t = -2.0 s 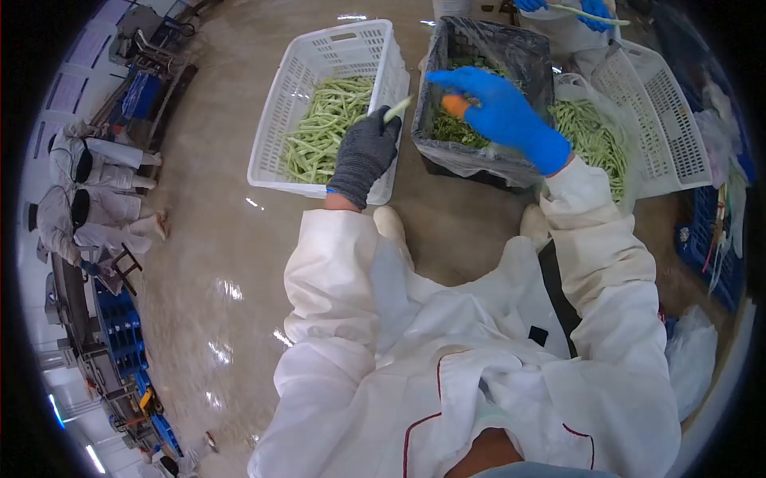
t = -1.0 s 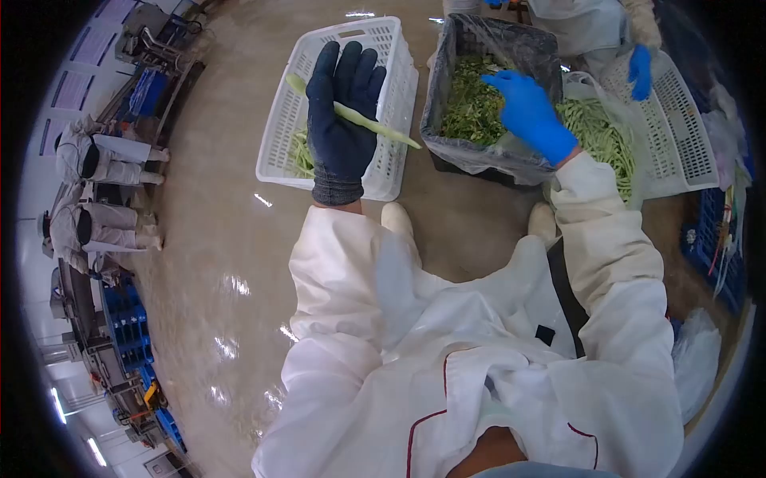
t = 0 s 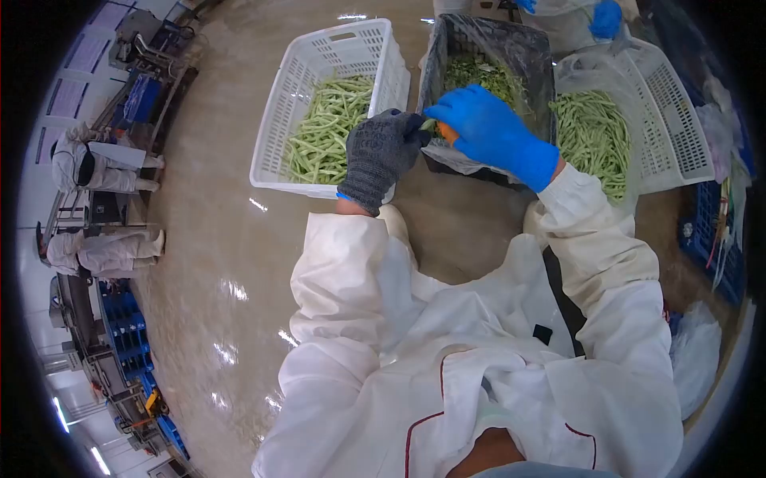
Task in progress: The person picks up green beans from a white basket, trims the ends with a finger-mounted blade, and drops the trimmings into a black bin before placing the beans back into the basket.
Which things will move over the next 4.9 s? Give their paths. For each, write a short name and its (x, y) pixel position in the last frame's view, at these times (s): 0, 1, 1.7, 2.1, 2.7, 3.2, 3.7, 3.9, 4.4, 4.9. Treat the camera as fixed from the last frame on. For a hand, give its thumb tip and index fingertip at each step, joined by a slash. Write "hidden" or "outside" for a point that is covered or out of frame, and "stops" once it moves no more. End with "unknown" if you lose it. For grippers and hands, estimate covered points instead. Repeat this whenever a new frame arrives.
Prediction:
bunch of green beans: hidden hidden hidden hidden (601, 163) (624, 133) (463, 158) (446, 149) (429, 140) (417, 130)
left hand: (428, 139)/(417, 123) (291, 109)/(280, 108) (373, 129)/(364, 116) (394, 143)/(383, 128) (400, 147)/(389, 136) (443, 137)/(427, 111) (490, 141)/(492, 122) (470, 136)/(475, 116) (432, 111)/(443, 96) (440, 120)/(433, 105)
right hand: (450, 132)/(433, 114) (577, 72)/(567, 54) (555, 188)/(567, 164) (554, 187)/(564, 172) (598, 160)/(612, 156) (640, 88)/(638, 94) (436, 67)/(436, 73) (471, 49)/(438, 60) (461, 92)/(454, 83) (449, 96)/(438, 86)

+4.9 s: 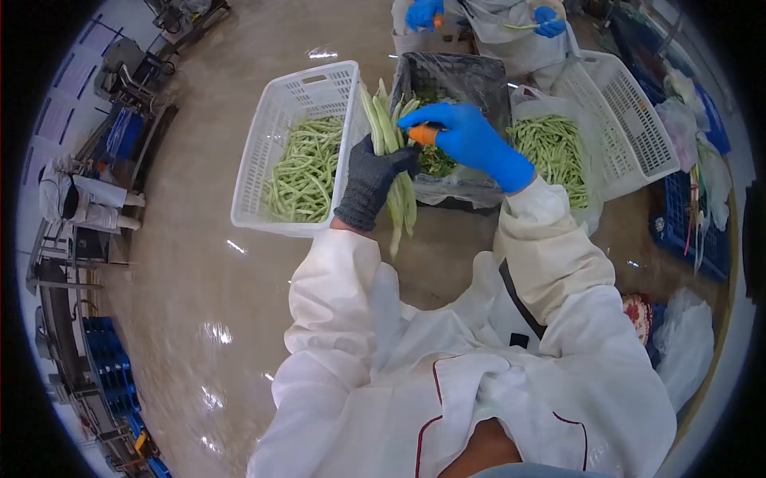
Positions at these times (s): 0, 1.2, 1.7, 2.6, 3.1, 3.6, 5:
bunch of green beans: (393, 163) (359, 162) (298, 166) (362, 157) (370, 159) (274, 169) (376, 159)
left hand: (412, 153)/(405, 141) (370, 140)/(371, 121) (265, 155)/(274, 119) (381, 154)/(367, 140) (388, 146)/(373, 132) (249, 148)/(249, 135) (397, 157)/(390, 145)
right hand: (417, 132)/(408, 124) (411, 141)/(398, 139) (442, 134)/(433, 119) (417, 143)/(403, 126) (421, 132)/(409, 120) (469, 132)/(459, 119) (421, 127)/(417, 121)

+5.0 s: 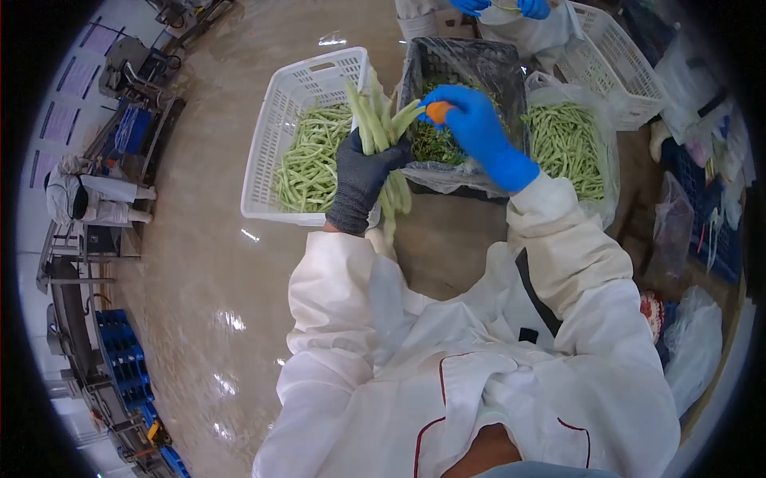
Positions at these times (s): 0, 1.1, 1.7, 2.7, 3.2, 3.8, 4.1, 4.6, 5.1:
bunch of green beans: (383, 151) (365, 152) (350, 154) (380, 151) (315, 144) (275, 152) (291, 147) (314, 145) (319, 182)
left hand: (405, 149)/(398, 135) (361, 128)/(362, 117) (352, 127)/(358, 114) (404, 165)/(392, 144) (322, 128)/(311, 120) (281, 135)/(273, 128) (293, 127)/(287, 119) (322, 126)/(320, 118) (313, 161)/(318, 151)
right hand: (430, 116)/(425, 110) (449, 90)/(438, 88) (415, 178)/(388, 165) (438, 139)/(427, 125) (457, 134)/(448, 118) (456, 228)/(454, 224) (483, 222)/(475, 207) (566, 376)/(566, 375) (527, 406)/(525, 408)

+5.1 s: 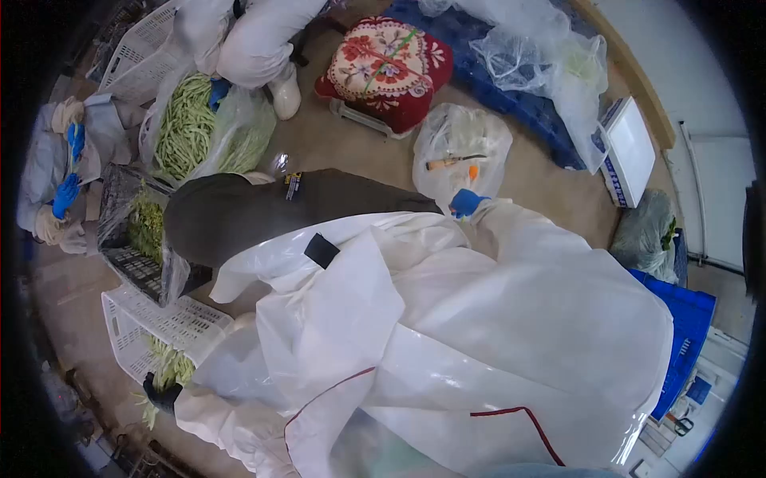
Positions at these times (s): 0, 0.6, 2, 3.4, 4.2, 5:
bunch of green beans: (164, 378) (175, 392) (163, 383) (174, 376) (190, 367) (133, 342)
orange finger blade: (473, 172) hidden (217, 113) hidden hidden hidden
left hand: (147, 379)/(144, 372) (163, 383)/(165, 382) (151, 379)/(146, 375) (165, 381)/(155, 377) (179, 383)/(168, 380) (128, 341)/(120, 339)
right hand: (450, 211)/(453, 212) (462, 165)/(469, 166) (244, 146)/(221, 124) (171, 294)/(162, 295) (310, 261)/(307, 256) (135, 319)/(134, 330)

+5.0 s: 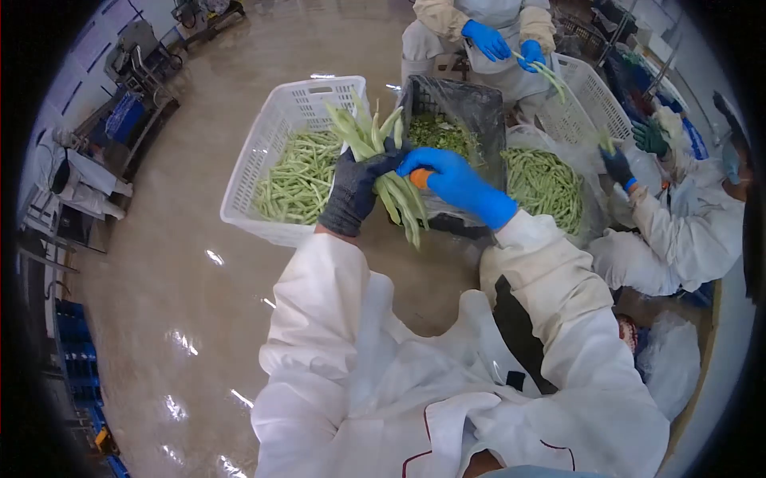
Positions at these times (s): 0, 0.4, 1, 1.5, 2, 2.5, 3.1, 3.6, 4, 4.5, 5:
bunch of green beans: (385, 167) (380, 172) (363, 159) (325, 153) (332, 160) (351, 157) (372, 167) (313, 161) (375, 176) (381, 178) (258, 174)
left hand: (391, 160)/(390, 144) (397, 176)/(390, 160) (373, 153)/(370, 139) (318, 136)/(323, 122) (337, 144)/(335, 136) (375, 161)/(360, 142) (394, 169)/(386, 152) (322, 146)/(320, 131) (387, 172)/(388, 153) (395, 174)/(391, 148) (266, 151)/(255, 149)
right hand: (420, 178)/(401, 170) (422, 154)/(408, 138) (433, 150)/(420, 140) (420, 181)/(400, 176) (399, 204)/(389, 197) (418, 170)/(412, 158) (414, 165)/(402, 159) (459, 151)/(447, 137) (414, 161)/(402, 148) (415, 165)/(408, 160) (452, 150)/(449, 137)

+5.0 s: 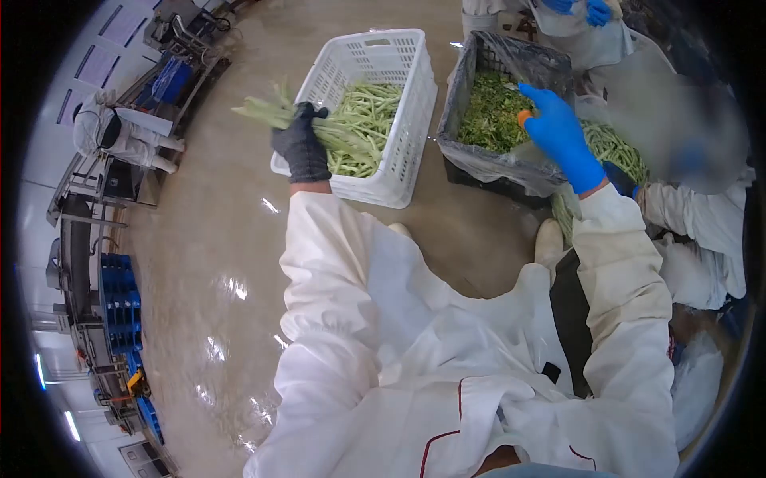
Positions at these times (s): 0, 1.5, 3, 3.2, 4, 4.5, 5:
bunch of green beans: (305, 125) (442, 138) (451, 127) (457, 125) (335, 121) (441, 142) (445, 139)
left hand: (314, 102)/(301, 99) (461, 129)/(463, 117) (466, 143)/(458, 120) (463, 146)/(455, 125) (352, 99)/(341, 96) (467, 145)/(464, 137) (470, 136)/(467, 127)
right hand: (524, 112)/(520, 97) (505, 118)/(484, 88) (512, 124)/(497, 105) (505, 137)/(495, 124) (534, 112)/(535, 101) (487, 123)/(469, 102) (494, 118)/(480, 110)

